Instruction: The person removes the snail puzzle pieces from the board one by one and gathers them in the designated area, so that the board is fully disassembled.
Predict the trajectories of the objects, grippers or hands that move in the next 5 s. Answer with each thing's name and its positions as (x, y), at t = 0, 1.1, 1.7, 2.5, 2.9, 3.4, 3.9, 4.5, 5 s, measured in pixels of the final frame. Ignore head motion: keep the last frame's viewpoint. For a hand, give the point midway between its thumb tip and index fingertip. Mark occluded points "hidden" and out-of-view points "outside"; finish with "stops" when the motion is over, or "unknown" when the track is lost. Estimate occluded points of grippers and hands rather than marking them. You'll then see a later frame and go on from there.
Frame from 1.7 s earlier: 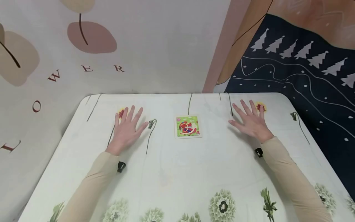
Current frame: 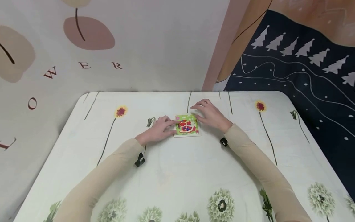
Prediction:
green puzzle piece with pink flower: (179, 118) (180, 118) (180, 118) (179, 118) (180, 118) (180, 117) (181, 116) (189, 113) (197, 112)
right hand: (189, 112) (174, 118) (174, 118) (175, 118) (176, 118) (175, 116) (176, 114) (185, 111) (194, 110)

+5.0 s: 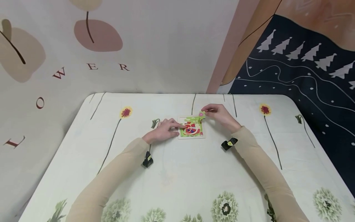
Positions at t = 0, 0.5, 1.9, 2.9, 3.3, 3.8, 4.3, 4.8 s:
green puzzle piece with pink flower: (202, 115) (210, 115) (219, 121) stops
right hand: (199, 112) (208, 110) (215, 116) (209, 116) (201, 116) (190, 116) (185, 118) (184, 120)

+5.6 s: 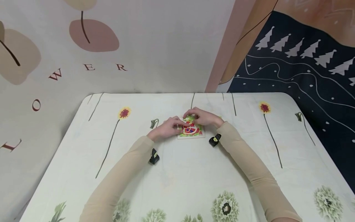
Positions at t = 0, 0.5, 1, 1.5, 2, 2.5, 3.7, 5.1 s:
green puzzle edge piece: (189, 118) (189, 118) (190, 117) (193, 118) (200, 118) (209, 116) (222, 119) (225, 119)
right hand: (184, 121) (185, 118) (186, 115) (188, 115) (197, 115) (204, 114) (218, 116) (221, 116)

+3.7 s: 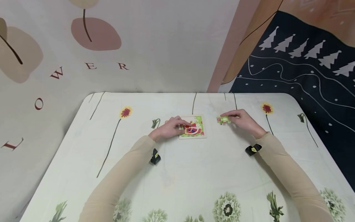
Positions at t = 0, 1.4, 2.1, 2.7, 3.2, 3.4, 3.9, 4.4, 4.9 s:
right hand: (220, 117) (223, 116) (223, 117) (223, 117) (222, 116) (219, 115) (207, 115) (198, 117) (195, 118)

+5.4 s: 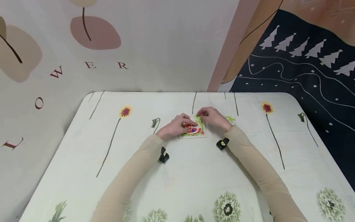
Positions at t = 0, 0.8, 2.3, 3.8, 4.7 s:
green puzzle corner piece: (199, 119) (198, 120) (203, 120) (234, 116) (240, 120)
right hand: (194, 116) (194, 117) (200, 116) (232, 112) (237, 116)

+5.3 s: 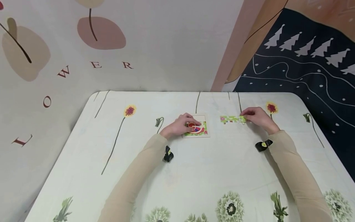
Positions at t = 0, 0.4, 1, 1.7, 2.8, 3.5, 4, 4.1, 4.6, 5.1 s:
right hand: (238, 115) (238, 115) (238, 114) (222, 114) (201, 121) stops

